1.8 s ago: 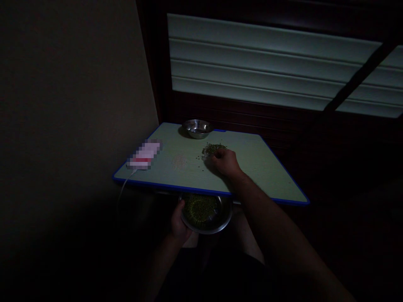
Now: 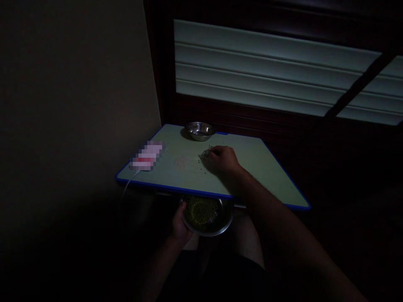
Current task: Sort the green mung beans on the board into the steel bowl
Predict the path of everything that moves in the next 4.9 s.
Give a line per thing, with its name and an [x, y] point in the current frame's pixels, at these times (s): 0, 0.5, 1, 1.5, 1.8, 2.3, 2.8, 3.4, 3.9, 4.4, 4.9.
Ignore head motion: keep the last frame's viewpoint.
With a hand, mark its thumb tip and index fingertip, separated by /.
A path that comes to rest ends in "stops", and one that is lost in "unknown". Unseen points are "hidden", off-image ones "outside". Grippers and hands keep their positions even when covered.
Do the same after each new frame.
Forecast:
clear plastic scraper: [204, 155] [204, 156] [201, 156] [199, 158] [196, 158] [197, 163] [204, 165] [198, 165] [199, 175] [201, 182] [201, 184]
pile of green mung beans: [209, 150] [208, 150] hidden hidden hidden [218, 151] stops
right hand: [209, 154]/[207, 155] [208, 154]/[206, 155] [206, 155]/[204, 156] [205, 157]/[203, 158] [202, 158]/[201, 158] [204, 162]/[203, 163] [211, 163]/[210, 165] [204, 164]/[203, 165] [202, 172]/[199, 171] [207, 180]/[206, 180] [207, 181]/[207, 182]

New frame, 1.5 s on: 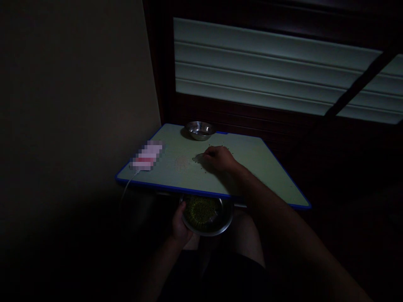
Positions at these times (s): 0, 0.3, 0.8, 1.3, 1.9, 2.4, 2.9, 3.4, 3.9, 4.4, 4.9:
clear plastic scraper: [199, 158] [196, 158] [197, 163] [204, 165] [198, 165] [199, 174] [201, 182] [201, 183] [211, 162] [229, 159] [229, 164]
right hand: [205, 157]/[203, 157] [202, 158]/[201, 158] [204, 162]/[203, 163] [211, 163]/[210, 165] [204, 164]/[203, 164] [202, 172]/[199, 171] [207, 179]/[206, 180] [207, 181]/[207, 181] [218, 163]/[220, 166] [235, 160]/[234, 160] [232, 165]/[233, 167]

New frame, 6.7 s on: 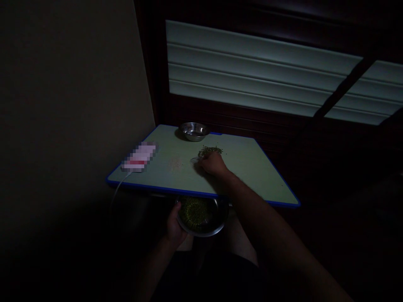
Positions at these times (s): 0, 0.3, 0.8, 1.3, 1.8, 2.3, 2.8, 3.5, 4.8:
clear plastic scraper: [196, 160] [194, 160] [199, 166] [185, 160] [200, 153] [220, 158] [217, 161] stops
right hand: [201, 164]/[201, 166] [200, 162]/[200, 165] [199, 169]/[201, 172] [187, 162]/[187, 164] [206, 155]/[208, 157] [225, 159]/[224, 160] [223, 160]/[223, 162] [222, 160]/[221, 160] [221, 162]/[221, 164]

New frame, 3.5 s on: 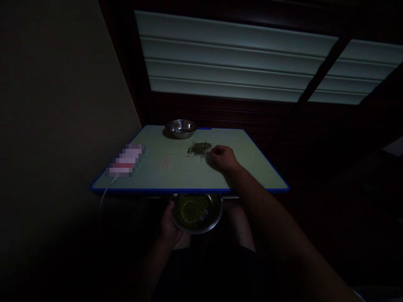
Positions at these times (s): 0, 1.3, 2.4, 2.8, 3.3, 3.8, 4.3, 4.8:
clear plastic scraper: [207, 154] [206, 156] [205, 156] [205, 156] [205, 156] [202, 158] [198, 160] [197, 153]
right hand: [212, 154]/[211, 155] [210, 157]/[211, 159] [210, 155]/[210, 158] [210, 155]/[210, 157] [210, 155]/[209, 157] [208, 158]/[209, 159] [205, 159]/[206, 161] [202, 154]/[202, 156]

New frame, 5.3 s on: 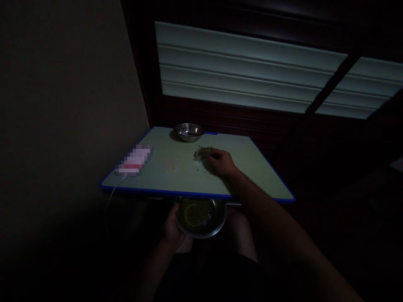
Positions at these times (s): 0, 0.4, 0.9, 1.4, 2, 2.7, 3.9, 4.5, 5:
clear plastic scraper: [203, 158] [200, 155] [198, 155] [198, 155] [204, 158] [197, 160] [187, 153] [189, 154] [185, 154]
right hand: [208, 157]/[206, 158] [204, 156]/[202, 156] [203, 156]/[200, 156] [204, 156]/[203, 157] [208, 158]/[208, 160] [202, 161]/[201, 162] [192, 154]/[192, 155] [195, 155]/[194, 155] [192, 155]/[187, 155]

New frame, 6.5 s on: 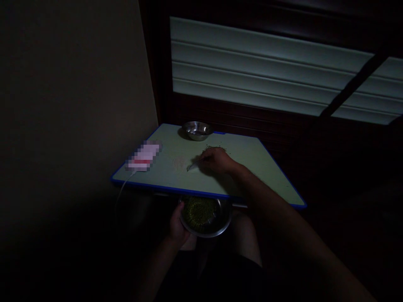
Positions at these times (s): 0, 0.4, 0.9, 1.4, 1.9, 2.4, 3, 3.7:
clear plastic scraper: [193, 165] [193, 165] [189, 172] [202, 173] [201, 171] [217, 166] [199, 176] [197, 184]
right hand: [203, 163]/[198, 163] [201, 164]/[197, 164] [195, 168]/[192, 169] [205, 167]/[203, 169] [209, 168]/[205, 169] [223, 173]/[222, 166] [208, 183]/[203, 175] [207, 189]/[200, 181]

